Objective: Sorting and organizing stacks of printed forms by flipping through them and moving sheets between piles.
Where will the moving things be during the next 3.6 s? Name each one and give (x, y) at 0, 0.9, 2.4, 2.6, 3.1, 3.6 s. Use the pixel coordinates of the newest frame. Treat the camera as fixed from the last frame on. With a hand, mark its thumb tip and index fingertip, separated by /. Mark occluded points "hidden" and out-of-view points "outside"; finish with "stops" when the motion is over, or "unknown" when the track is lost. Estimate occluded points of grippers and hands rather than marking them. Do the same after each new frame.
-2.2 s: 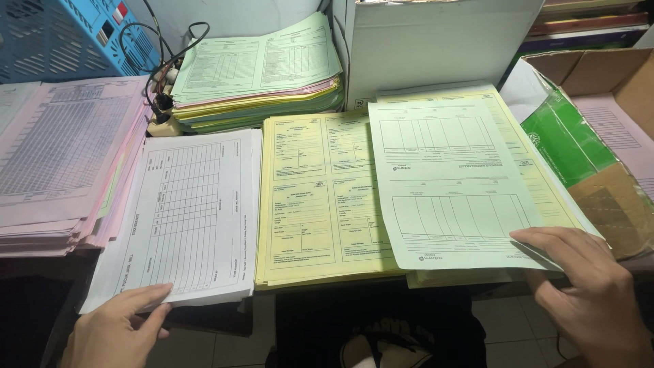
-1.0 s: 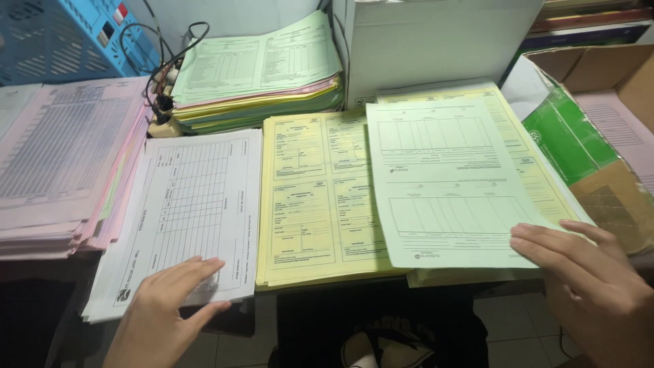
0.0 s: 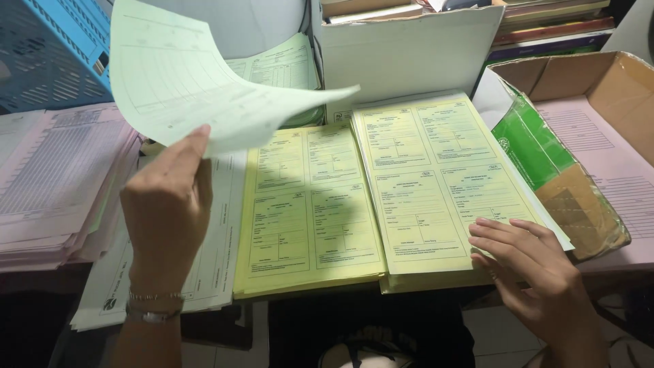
light green form with blank columns: (199, 92) (247, 77) (236, 84) stops
yellow four-panel form: (437, 179) (437, 179) (429, 172) (426, 173) (362, 172) (280, 195)
left hand: (210, 147)/(203, 126) (254, 104)/(266, 114) (322, 213)/(310, 177) (327, 272)/(319, 230) (245, 252)/(240, 230) (204, 260)/(220, 217)
right hand: (478, 257)/(469, 242) (478, 259)/(468, 243) (508, 256)/(475, 245) (506, 257)/(479, 247) (411, 253)/(389, 247) (303, 292)/(295, 284)

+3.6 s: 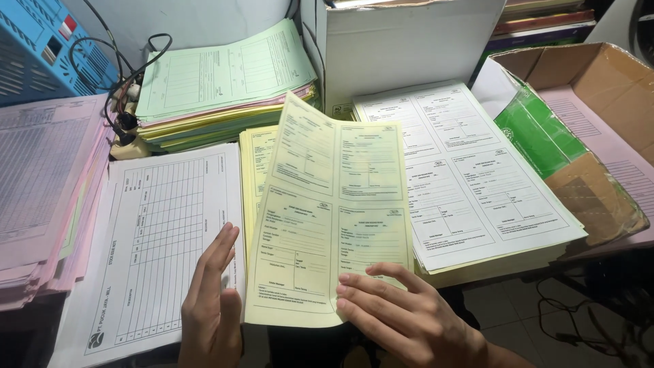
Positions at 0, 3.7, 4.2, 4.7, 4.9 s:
yellow four-panel form: (335, 210) (305, 212) stops
left hand: (231, 290)/(234, 232) (394, 295)/(395, 286) stops

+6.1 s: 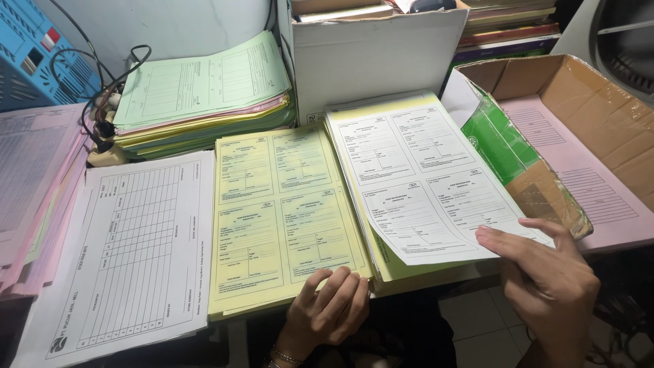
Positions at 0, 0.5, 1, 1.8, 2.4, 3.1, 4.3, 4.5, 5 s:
white four-panel form: (425, 182) (423, 189) (419, 186) (377, 196) (253, 204) (127, 232) (124, 241) (132, 240) (140, 243)
light green form with dense tables: hidden (482, 177) (482, 177) (482, 177) (416, 184) (413, 185) (410, 184) (410, 186) (417, 182)
left hand: (365, 293)/(367, 282) (367, 292)/(367, 282) (367, 305)/(370, 298) (350, 279)/(362, 259) (182, 303)/(210, 262) (100, 294)/(97, 292) (111, 333)/(129, 301) (118, 335)/(139, 303) (180, 330)/(160, 298)
right hand: (519, 247)/(481, 238) (491, 251)/(475, 254) (476, 250)/(466, 253) (449, 271)/(451, 236) (456, 268)/(446, 244) (465, 267)/(443, 240) (468, 258)/(446, 235) (472, 262)/(445, 239) (483, 246)/(462, 242)

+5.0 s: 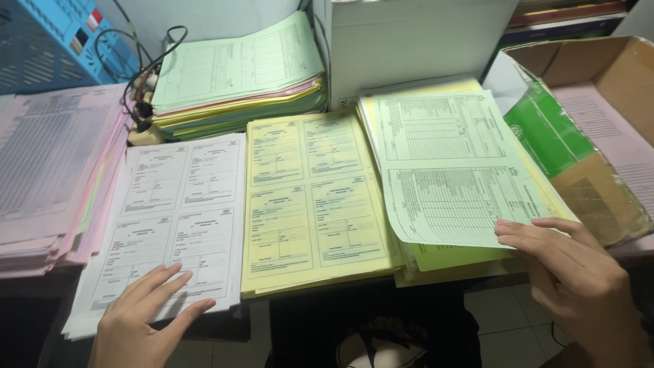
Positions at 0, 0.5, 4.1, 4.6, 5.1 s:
light green form with dense tables: (455, 172) (454, 194) (241, 67) (240, 70) (250, 75)
left hand: (210, 307)/(192, 276) (343, 271)/(339, 226) (259, 100)/(261, 83) (261, 106)/(258, 85) (280, 198)/(324, 162)
right hand: (526, 243)/(503, 238) (525, 306)/(482, 293) unknown

